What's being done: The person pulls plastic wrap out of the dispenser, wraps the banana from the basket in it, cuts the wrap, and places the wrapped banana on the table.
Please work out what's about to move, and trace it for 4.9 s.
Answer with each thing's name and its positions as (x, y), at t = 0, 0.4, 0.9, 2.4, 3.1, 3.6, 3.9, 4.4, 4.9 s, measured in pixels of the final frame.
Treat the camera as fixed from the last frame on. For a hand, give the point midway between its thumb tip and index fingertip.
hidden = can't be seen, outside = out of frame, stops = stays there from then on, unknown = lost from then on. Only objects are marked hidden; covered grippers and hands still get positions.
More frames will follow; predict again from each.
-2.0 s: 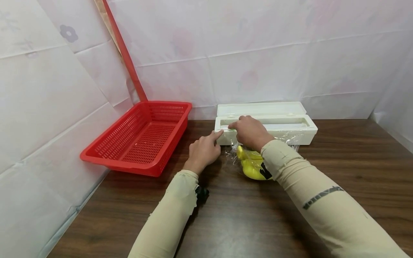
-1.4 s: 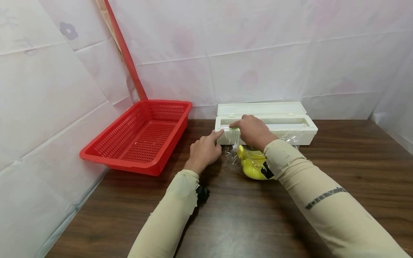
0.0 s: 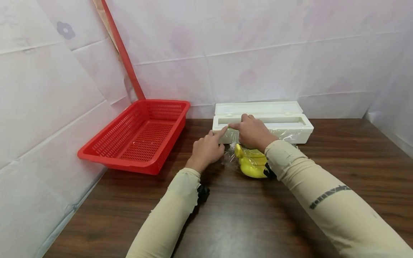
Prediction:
green slide cutter: (231, 127) (231, 127) (230, 128) (230, 128) (235, 127) (239, 127) (243, 128) (244, 128) (249, 128)
right hand: (229, 129) (229, 129) (226, 130) (227, 129) (229, 131) (235, 131) (238, 131) (239, 131) (244, 130)

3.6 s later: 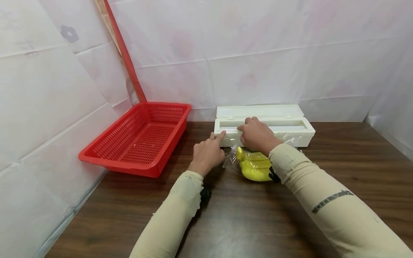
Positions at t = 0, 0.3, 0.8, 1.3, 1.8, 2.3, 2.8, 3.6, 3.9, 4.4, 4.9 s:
green slide cutter: (240, 130) (244, 130) (245, 130) (250, 130) (253, 130) (255, 130) (256, 129) (261, 129) stops
right hand: (236, 133) (239, 133) (240, 133) (246, 133) (248, 132) (251, 132) (253, 132) (257, 131) (256, 133) stops

